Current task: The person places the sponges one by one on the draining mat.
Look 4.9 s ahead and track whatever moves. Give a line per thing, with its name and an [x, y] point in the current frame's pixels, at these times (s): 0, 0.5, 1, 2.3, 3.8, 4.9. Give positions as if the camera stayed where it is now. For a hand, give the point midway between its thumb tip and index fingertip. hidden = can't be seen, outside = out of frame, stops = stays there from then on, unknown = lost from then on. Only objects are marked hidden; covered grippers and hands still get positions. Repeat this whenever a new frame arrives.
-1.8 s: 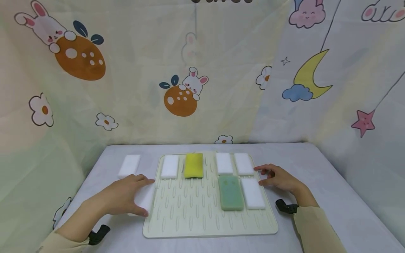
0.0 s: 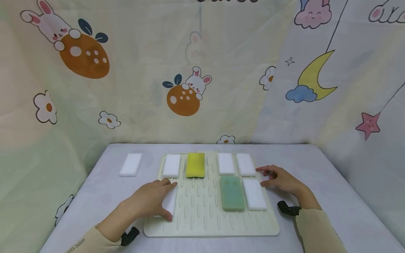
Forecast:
left hand: [175, 204] [176, 202] [163, 183] [140, 170] [138, 167] [139, 167]

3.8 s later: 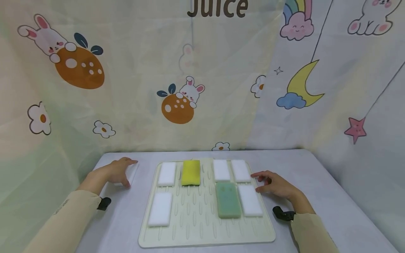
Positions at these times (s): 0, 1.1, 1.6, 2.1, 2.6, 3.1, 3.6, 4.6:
white rectangular sponge: [128, 173] [128, 173] [128, 173] [128, 173] [128, 173] [125, 174] [125, 172] [144, 173]
left hand: [133, 176] [133, 175] [134, 175] [132, 175] [133, 176] [132, 176] [133, 173] [154, 174]

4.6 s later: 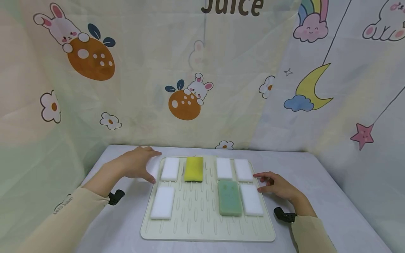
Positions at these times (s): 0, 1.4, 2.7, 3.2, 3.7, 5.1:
white rectangular sponge: [150, 167] [169, 180] [184, 192] [187, 196] [189, 199] [190, 202]
left hand: [159, 169] [178, 180] [194, 194] [197, 198] [198, 201] [198, 207]

